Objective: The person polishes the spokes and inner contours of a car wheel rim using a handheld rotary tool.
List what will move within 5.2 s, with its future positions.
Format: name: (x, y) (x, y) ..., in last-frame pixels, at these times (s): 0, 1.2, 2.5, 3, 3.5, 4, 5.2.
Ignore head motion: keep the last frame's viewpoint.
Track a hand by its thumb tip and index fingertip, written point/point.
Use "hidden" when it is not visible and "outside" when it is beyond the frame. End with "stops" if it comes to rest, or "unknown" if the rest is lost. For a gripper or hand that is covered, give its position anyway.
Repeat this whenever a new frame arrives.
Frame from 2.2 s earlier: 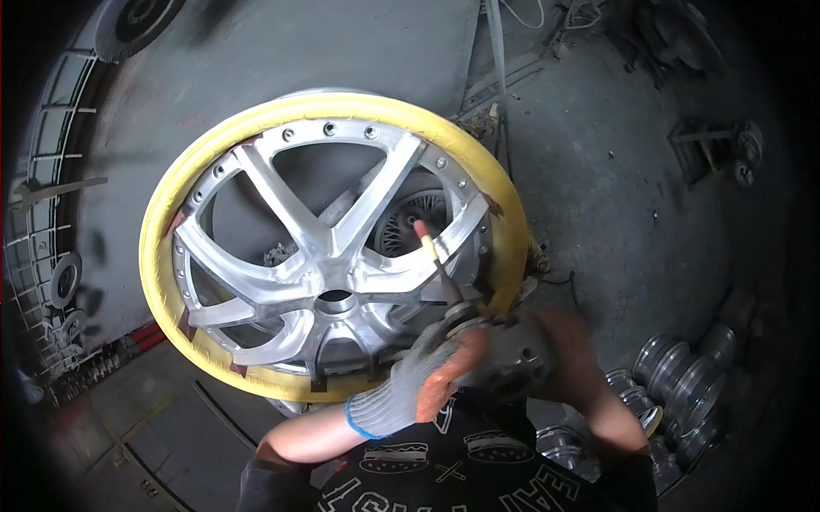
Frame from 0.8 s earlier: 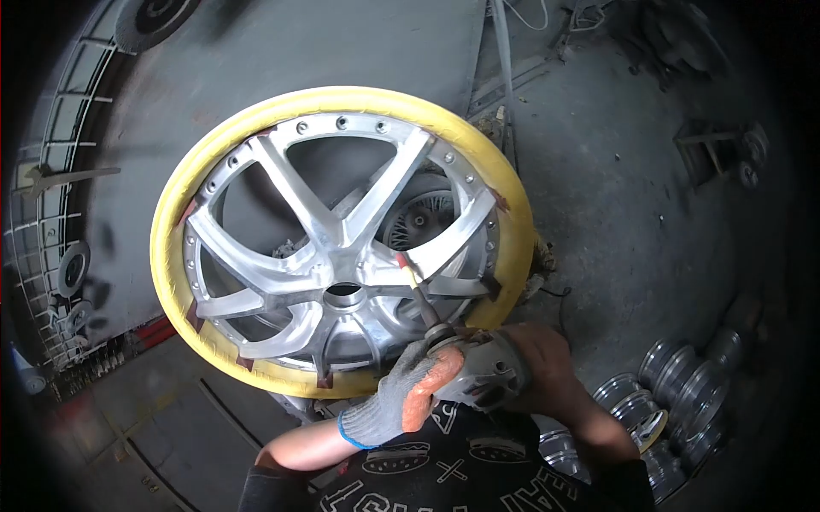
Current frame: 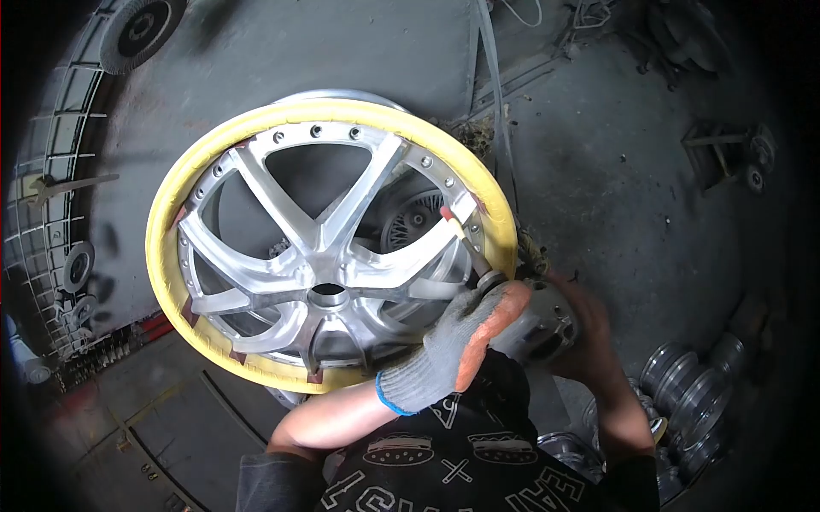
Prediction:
grey angle grinder with red-tipped polishing bit: (532, 320) (525, 323) (520, 331) (527, 331) (455, 376) (524, 327) (480, 354)
left hand: (488, 328)/(520, 327) (468, 338)/(476, 293) (480, 345)/(482, 301) (471, 334)/(479, 307) (411, 373)/(428, 353) (482, 333)/(485, 292) (432, 346)/(446, 322)
right hand: (526, 351)/(549, 275) (519, 355)/(542, 281) (515, 364)/(537, 288) (525, 358)/(541, 289) (459, 398)/(471, 341) (519, 358)/(543, 287) (483, 383)/(496, 317)

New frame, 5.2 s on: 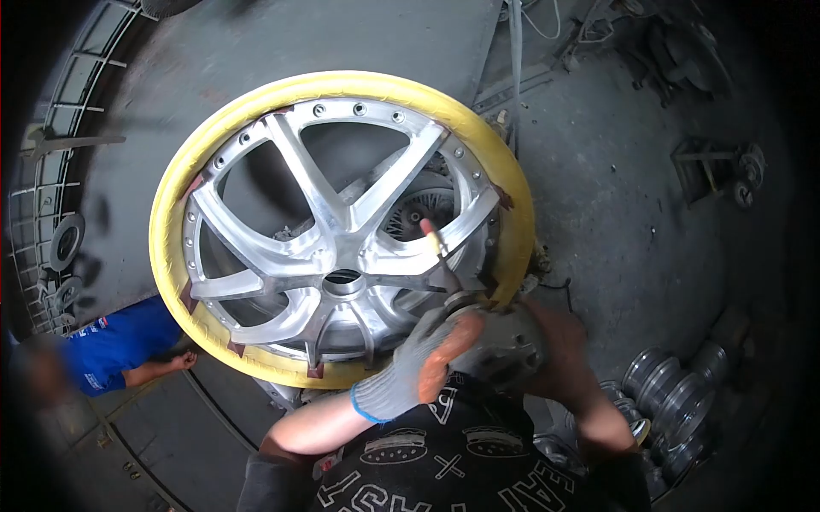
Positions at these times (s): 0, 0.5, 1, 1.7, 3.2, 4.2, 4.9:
grey angle grinder with red-tipped polishing bit: (500, 342) (546, 306) (482, 354) (541, 310) (488, 356) (504, 344) (536, 326)
left hand: (451, 335)/(463, 312) (508, 311)/(512, 282) (458, 365)/(467, 328) (496, 317)/(496, 288) (443, 349)/(447, 327) (499, 348)/(510, 346) (518, 311)/(532, 296)
right hand: (502, 371)/(520, 303) (544, 332)/(565, 268) (496, 376)/(503, 312) (542, 334)/(564, 267) (501, 376)/(516, 316) (524, 349)/(538, 299) (542, 341)/(551, 284)

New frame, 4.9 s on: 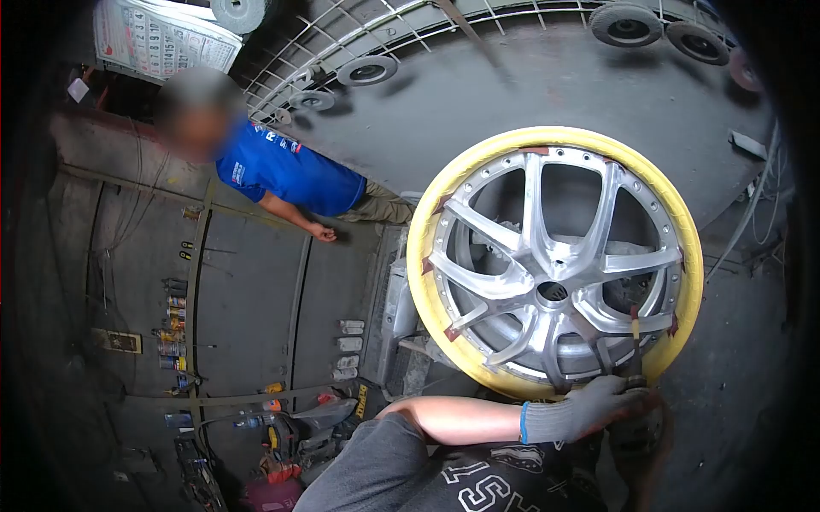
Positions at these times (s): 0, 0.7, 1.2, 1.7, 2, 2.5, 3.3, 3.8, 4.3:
grey angle grinder with red-tipped polishing bit: (632, 420) (634, 436) (640, 428) (647, 428) (647, 427) (610, 428) (644, 428) (594, 431) (611, 432)
left hand: (636, 398)/(646, 398) (626, 420)/(633, 413) (632, 401)/(634, 409) (635, 404)/(643, 403) (629, 398)/(636, 400) (603, 397)/(610, 408) (626, 389)/(620, 408) (580, 394)/(569, 414) (581, 400)/(589, 395)
right hand: (621, 437)/(661, 399) (616, 459)/(662, 415) (622, 453)/(667, 405) (630, 452)/(674, 405) (634, 447)/(676, 402) (597, 453)/(640, 407) (632, 443)/(674, 401) (581, 454)/(625, 413) (586, 454)/(641, 409)

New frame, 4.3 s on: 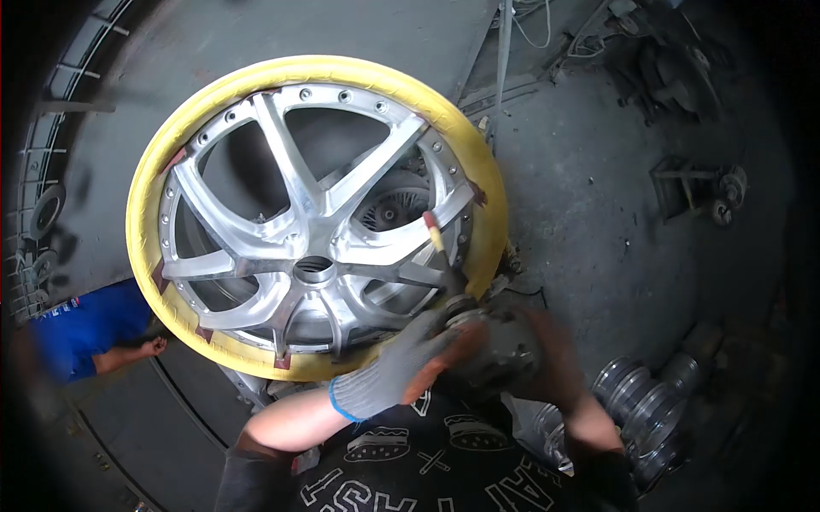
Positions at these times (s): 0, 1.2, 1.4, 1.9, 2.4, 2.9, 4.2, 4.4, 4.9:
grey angle grinder with red-tipped polishing bit: (497, 343) (439, 370) (416, 372) (410, 380) (517, 319) (522, 312) (387, 376) (372, 377) (462, 360)
left hand: (435, 338)/(443, 320) (406, 365)/(421, 348) (385, 365)/(402, 351) (369, 355)/(390, 345) (482, 300)/(488, 277) (483, 303)/(488, 285) (351, 350)/(384, 339) (322, 345)/(368, 337) (412, 347)/(440, 326)
right hand: (488, 383)/(506, 307) (451, 393)/(461, 333) (428, 395)/(438, 337) (416, 397)/(428, 345) (528, 342)/(547, 274) (544, 330)/(549, 261) (424, 397)/(422, 342) (410, 395)/(408, 343) (479, 381)/(495, 321)

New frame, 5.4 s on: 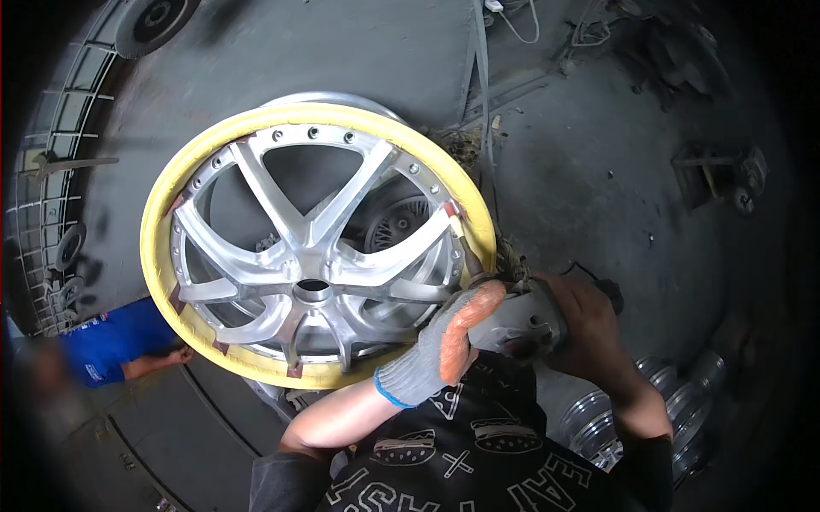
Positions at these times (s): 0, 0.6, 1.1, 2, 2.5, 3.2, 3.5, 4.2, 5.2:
grey angle grinder with red-tipped polishing bit: (520, 320) (492, 354) (524, 321) (518, 330) (502, 344) (499, 345) (520, 327) (496, 350) (519, 320)
left hand: (484, 342)/(496, 297) (456, 329)/(479, 340) (489, 325)/(502, 306) (473, 335)/(488, 311) (464, 353)/(473, 339) (466, 362)/(473, 328) (489, 337)/(490, 297) (473, 374)/(469, 321) (477, 321)/(487, 282)
right hand: (536, 339)/(540, 276) (509, 361)/(510, 311) (535, 331)/(540, 281) (527, 355)/(534, 292) (511, 369)/(513, 313) (506, 370)/(512, 318) (530, 347)/(537, 289) (506, 375)/(512, 316) (531, 343)/(539, 278)

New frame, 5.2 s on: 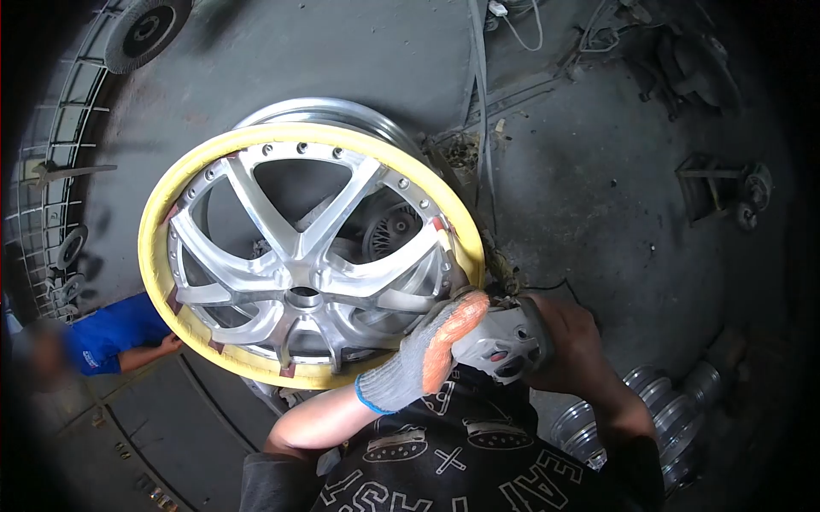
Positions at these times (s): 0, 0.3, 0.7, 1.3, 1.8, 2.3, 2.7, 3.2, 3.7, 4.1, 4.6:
grey angle grinder with red-tipped polishing bit: (502, 338) (499, 344) (507, 336) (505, 340) (501, 346) (501, 344) (508, 340) (513, 342) (514, 340) (507, 351) (499, 356)
left hand: (462, 335)/(475, 296) (452, 332)/(471, 310) (461, 311)/(475, 295) (457, 329)/(472, 306) (457, 344)/(469, 315) (463, 341)/(474, 314) (465, 343)/(483, 316) (476, 338)/(485, 311) (491, 330)/(492, 317) (473, 346)/(478, 318) (464, 343)/(471, 319)

